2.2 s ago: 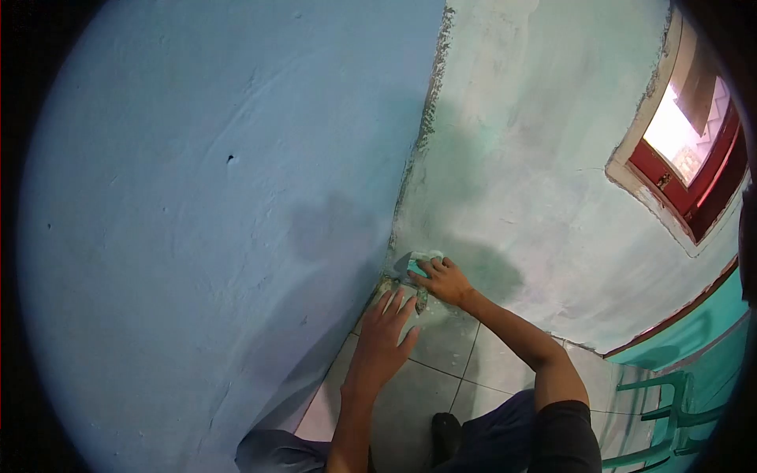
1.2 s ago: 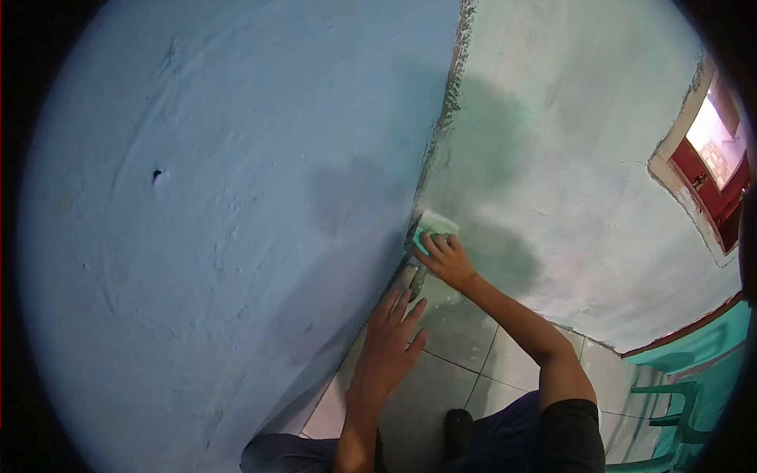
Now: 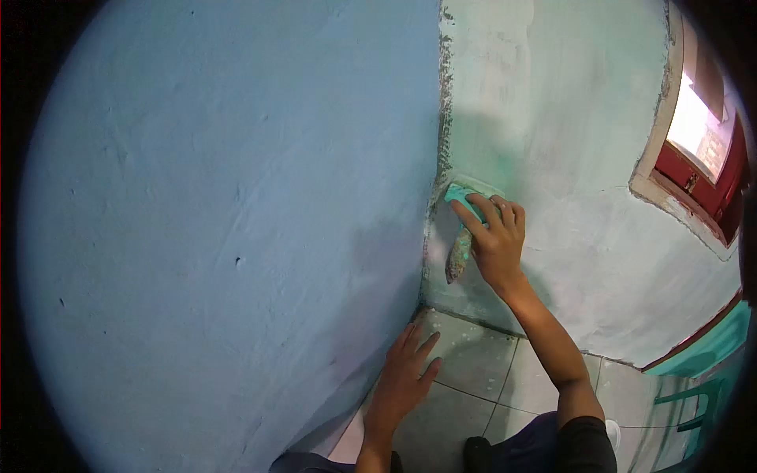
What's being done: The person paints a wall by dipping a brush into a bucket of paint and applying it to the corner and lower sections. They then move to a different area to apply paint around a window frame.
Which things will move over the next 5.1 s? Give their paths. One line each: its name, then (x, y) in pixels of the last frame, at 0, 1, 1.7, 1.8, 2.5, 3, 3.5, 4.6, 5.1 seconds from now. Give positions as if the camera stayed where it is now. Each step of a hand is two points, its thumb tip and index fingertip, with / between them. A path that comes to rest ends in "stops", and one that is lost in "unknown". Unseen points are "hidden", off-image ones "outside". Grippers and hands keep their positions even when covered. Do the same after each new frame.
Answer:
teal paintbrush: (468, 215) (437, 277) (440, 257) (443, 249) (431, 278) (433, 280) (434, 272) (452, 235) (452, 237)
right hand: (477, 221)/(455, 200) (442, 283)/(427, 273) (448, 269)/(440, 245) (449, 263)/(444, 239) (441, 286)/(424, 272) (439, 290)/(427, 273) (437, 282)/(427, 265) (446, 238)/(449, 221) (445, 241)/(448, 225)

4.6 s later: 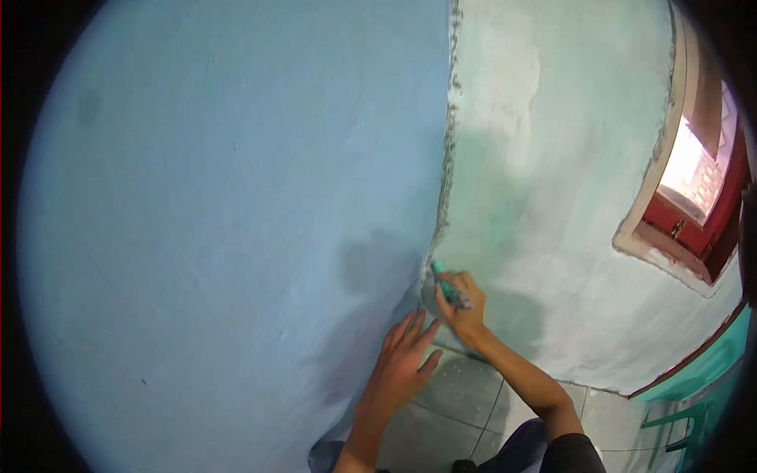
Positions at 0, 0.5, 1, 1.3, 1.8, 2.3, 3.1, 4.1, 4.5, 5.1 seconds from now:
teal paintbrush: (446, 285) (446, 286) (450, 277) (432, 293) (448, 281) (453, 267) (452, 274) (458, 223) (448, 266) (456, 230)
right hand: (440, 287)/(443, 273) (439, 289)/(442, 276) (444, 272)/(448, 260) (431, 302)/(432, 287) (438, 277)/(442, 268) (443, 265)/(447, 255) (441, 268)/(446, 258) (456, 234)/(445, 217) (447, 274)/(435, 260) (454, 241)/(441, 227)

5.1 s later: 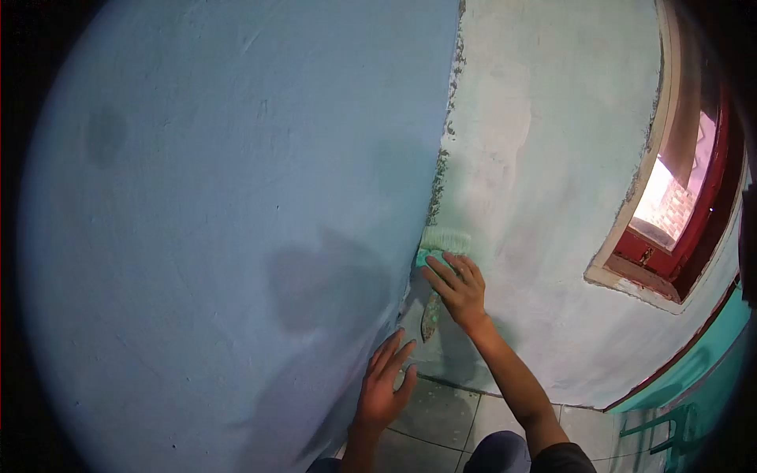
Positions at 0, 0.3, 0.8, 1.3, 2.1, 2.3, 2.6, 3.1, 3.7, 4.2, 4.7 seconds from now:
teal paintbrush: (439, 267) (425, 305) (420, 333) (432, 294) (409, 343) (406, 348) (406, 355) (402, 358) (438, 296) (459, 262) (451, 286)
left hand: (414, 365)/(411, 341) (415, 367)/(412, 342) (415, 368)/(415, 343) (422, 378)/(420, 348) (402, 424)/(397, 403) (399, 425)/(393, 405) (400, 426)/(395, 406) (402, 425)/(397, 404) (418, 405)/(413, 375) (412, 377)/(397, 337) (433, 376)/(429, 341)
right hand: (437, 277)/(426, 265) (425, 313)/(414, 301) (421, 337)/(409, 325) (431, 299)/(419, 287) (409, 349)/(400, 339) (407, 354)/(397, 344) (408, 361)/(395, 350) (410, 362)/(401, 348) (446, 300)/(432, 279) (460, 273)/(446, 254) (452, 295)/(438, 278)

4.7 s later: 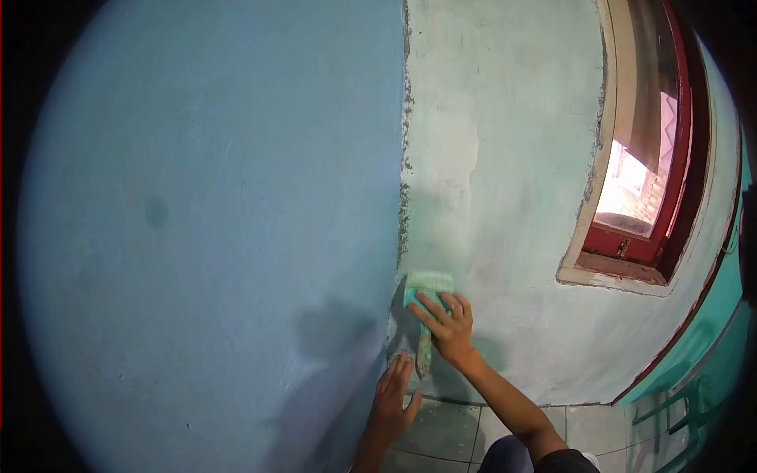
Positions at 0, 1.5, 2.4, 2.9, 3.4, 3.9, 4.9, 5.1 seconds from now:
teal paintbrush: (426, 306) (425, 289) (424, 273) (428, 217) (426, 249) (412, 307) (418, 292) (415, 307)
left hand: (421, 391)/(412, 358) (410, 389)/(400, 359) (413, 389)/(405, 362) (411, 383)/(404, 359) (411, 384)/(405, 358) (411, 386)/(403, 360) (412, 385)/(405, 359) (407, 384)/(389, 353)
right hand: (429, 315)/(412, 300) (426, 294)/(412, 281) (424, 278)/(411, 267) (426, 222)/(414, 207) (426, 257)/(411, 245) (418, 310)/(402, 298) (421, 299)/(408, 287) (421, 310)/(406, 299)

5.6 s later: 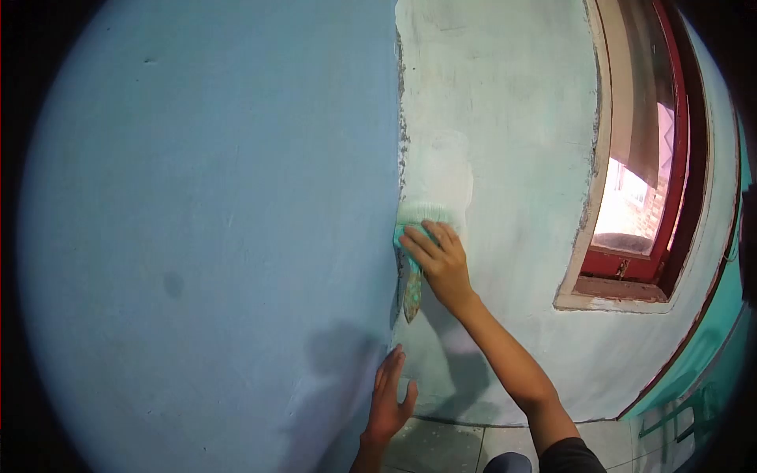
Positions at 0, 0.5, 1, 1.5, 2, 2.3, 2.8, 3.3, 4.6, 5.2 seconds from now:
teal paintbrush: (416, 244) (416, 262) (418, 282) (412, 314) (410, 356) (413, 376) (422, 382) (481, 287) (455, 380) (518, 409)
left hand: (415, 380)/(403, 350) (404, 379)/(391, 353) (399, 384)/(389, 357) (403, 386)/(392, 358) (407, 402)/(398, 374) (414, 410)/(405, 381) (414, 407)/(404, 378) (418, 402)/(410, 373) (428, 410)/(425, 383) (500, 450)/(512, 430)
right hand: (419, 248)/(405, 234) (419, 267)/(406, 256) (419, 285)/(405, 274) (414, 317)/(402, 305) (412, 362)/(401, 349) (414, 384)/(404, 372) (431, 386)/(418, 375) (492, 292)/(476, 270) (464, 379)/(448, 367) (526, 412)/(513, 396)

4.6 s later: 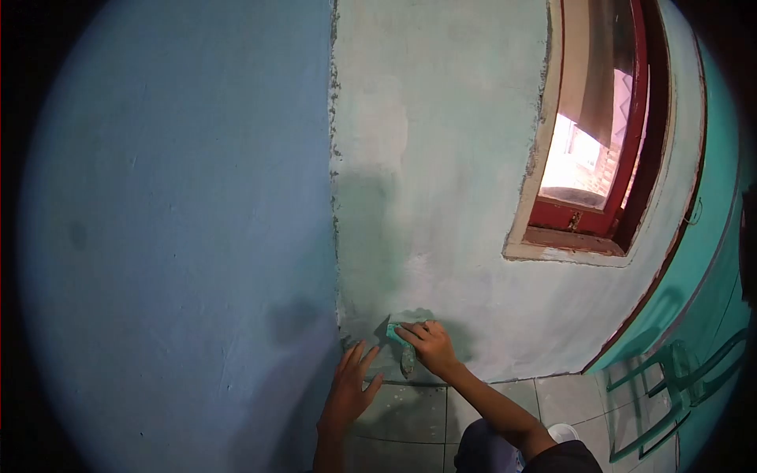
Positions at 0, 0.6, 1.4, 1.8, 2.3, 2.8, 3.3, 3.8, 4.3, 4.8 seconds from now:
teal paintbrush: (407, 338) (477, 365) (580, 442) (569, 457) (560, 447) (557, 449) (562, 446) (563, 445) (555, 463) (551, 466)
left hand: (382, 373)/(375, 344) (464, 410)/(474, 388) (556, 442)/(562, 428) (531, 470)/(544, 453) (534, 469)/(546, 451) (530, 469)/(539, 453) (531, 469)/(540, 452) (531, 469)/(541, 451) stops
right hand: (416, 338)/(397, 325) (486, 368)/(470, 351) (581, 446)/(586, 431) (569, 464)/(572, 451) (560, 455)/(564, 441) (560, 458)/(562, 446) (562, 455)/(565, 444) (561, 455)/(565, 442) outside/(553, 461) outside/(551, 463)

